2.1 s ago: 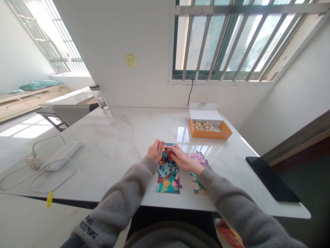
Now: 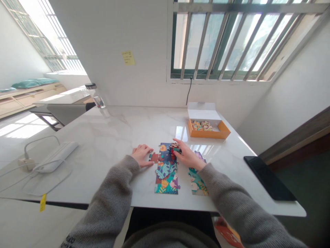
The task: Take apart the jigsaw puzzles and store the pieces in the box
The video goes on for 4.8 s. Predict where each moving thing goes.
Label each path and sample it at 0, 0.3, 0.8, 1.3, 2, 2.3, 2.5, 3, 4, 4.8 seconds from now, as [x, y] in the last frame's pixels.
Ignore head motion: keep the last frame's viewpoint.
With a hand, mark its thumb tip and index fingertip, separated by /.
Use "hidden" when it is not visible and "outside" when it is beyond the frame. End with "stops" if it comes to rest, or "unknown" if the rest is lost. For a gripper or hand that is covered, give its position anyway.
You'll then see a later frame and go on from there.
stack of puzzle pieces: [175, 148] [175, 148] [173, 148] [176, 146] [177, 147] [175, 151] [174, 153] [173, 151] [169, 149] [166, 147]
dark red puzzle piece: [154, 158] [153, 153] [167, 149] hidden hidden hidden hidden hidden hidden hidden
light blue patterned puzzle piece: [163, 169] [163, 169] [163, 169] [163, 169] [163, 171] [165, 169] [167, 160] [168, 153] hidden hidden
left hand: [152, 161]/[153, 151] [153, 157]/[153, 151] [167, 151]/[162, 151] [163, 158]/[160, 155] [164, 180]/[163, 168] [162, 174]/[165, 165] [161, 164]/[165, 159] [169, 157]/[167, 149] [170, 155]/[170, 141] [165, 151]/[166, 138]
right hand: [176, 151]/[173, 139] [175, 151]/[172, 140] [176, 148]/[171, 142] [177, 149]/[174, 138] [177, 149]/[175, 138] [176, 152]/[170, 145] [176, 153]/[169, 148] [176, 150]/[170, 143] [174, 155]/[168, 138] [170, 166]/[172, 161]

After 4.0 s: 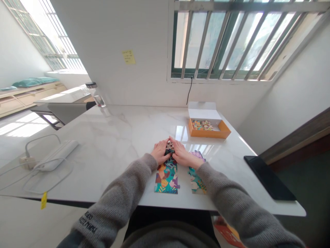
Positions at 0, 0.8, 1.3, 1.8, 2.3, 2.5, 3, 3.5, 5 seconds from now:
pink and green puzzle section: [196, 176] [196, 176] [196, 176] [196, 176] [196, 176] [199, 173] [197, 168] stops
teal puzzle piece: hidden hidden hidden hidden [196, 165] [195, 161] [176, 149] [174, 145] hidden
right hand: [175, 154]/[169, 137] [170, 166]/[172, 160] [179, 148]/[176, 145] [194, 153]/[188, 150] [194, 167]/[191, 155] [194, 157]/[195, 157] [176, 145]/[177, 147] [178, 147]/[175, 145] [190, 160]/[191, 153]

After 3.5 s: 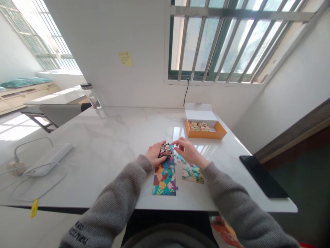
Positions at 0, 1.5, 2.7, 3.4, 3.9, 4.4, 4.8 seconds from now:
magenta puzzle piece: hidden [188, 158] [172, 155] hidden hidden hidden hidden
right hand: [175, 148]/[173, 146] [187, 161]/[188, 154] [174, 155]/[171, 155] [168, 157]/[167, 157] [175, 152]/[173, 151] [174, 156]/[174, 154] [173, 156]/[173, 156]

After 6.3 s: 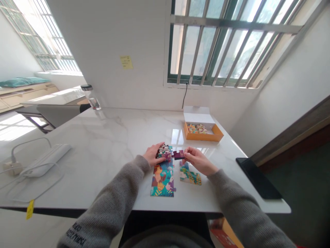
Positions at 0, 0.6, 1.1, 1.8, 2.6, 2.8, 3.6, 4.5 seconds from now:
lilac puzzle piece: hidden [191, 158] [192, 158] [193, 158] [174, 156] [169, 157] hidden hidden
green and yellow puzzle piece: hidden hidden hidden [196, 180] [196, 180] [196, 180] [191, 174] [168, 157]
right hand: [184, 153]/[187, 155] [184, 163]/[184, 157] [181, 162]/[187, 161] [191, 154]/[190, 149] [177, 155]/[178, 155] [173, 157]/[173, 158] [188, 178]/[191, 173] [171, 158]/[170, 156]

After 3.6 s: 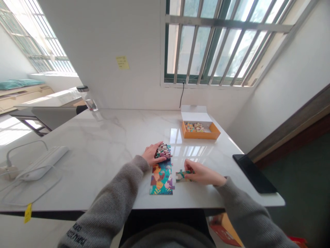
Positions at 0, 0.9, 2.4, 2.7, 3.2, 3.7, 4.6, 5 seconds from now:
stack of puzzle pieces: [163, 152] [163, 152] [163, 153] [163, 152] [166, 152] [165, 152] [185, 145] [183, 145]
teal and navy floral puzzle section: [161, 175] [161, 175] [161, 175] [161, 175] [161, 175] [161, 175] [167, 174] [168, 174]
green and yellow puzzle piece: [189, 172] [167, 156] hidden hidden hidden hidden hidden hidden
green patterned puzzle piece: [180, 176] hidden [176, 161] [170, 158] hidden hidden hidden hidden
left hand: [165, 157]/[163, 142] [164, 161]/[162, 143] [164, 159]/[163, 143] [164, 162]/[162, 142] [169, 161]/[166, 144] [169, 163]/[166, 144] [159, 154]/[160, 144] [158, 145]/[155, 139]
right hand: [186, 176]/[189, 171] [169, 157]/[168, 155] [174, 163]/[176, 164] [174, 156]/[175, 158] [174, 146]/[171, 141] [166, 154]/[165, 142] [183, 150]/[184, 137] [181, 150]/[183, 136]

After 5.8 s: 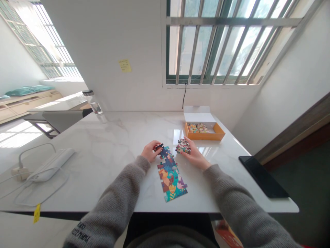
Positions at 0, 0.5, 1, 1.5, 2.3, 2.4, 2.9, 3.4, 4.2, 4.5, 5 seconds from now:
navy and orange puzzle piece: [158, 147] [169, 153] [176, 153] hidden hidden hidden hidden hidden hidden hidden hidden
left hand: [163, 149]/[162, 147] [171, 155]/[170, 153] [173, 155]/[176, 154] [176, 153]/[179, 150] [178, 153]/[177, 154] [179, 155]/[178, 155] [182, 154]/[178, 141] [185, 158]/[181, 141] [166, 154]/[165, 147] [169, 151]/[167, 148] [173, 149]/[169, 146]
right hand: [181, 151]/[184, 137] [178, 155]/[177, 143] [182, 156]/[178, 143] [181, 156]/[179, 143] [184, 154]/[182, 141] [186, 155]/[182, 141] [187, 155]/[181, 142] [184, 145]/[182, 138] [183, 157]/[184, 140] stops

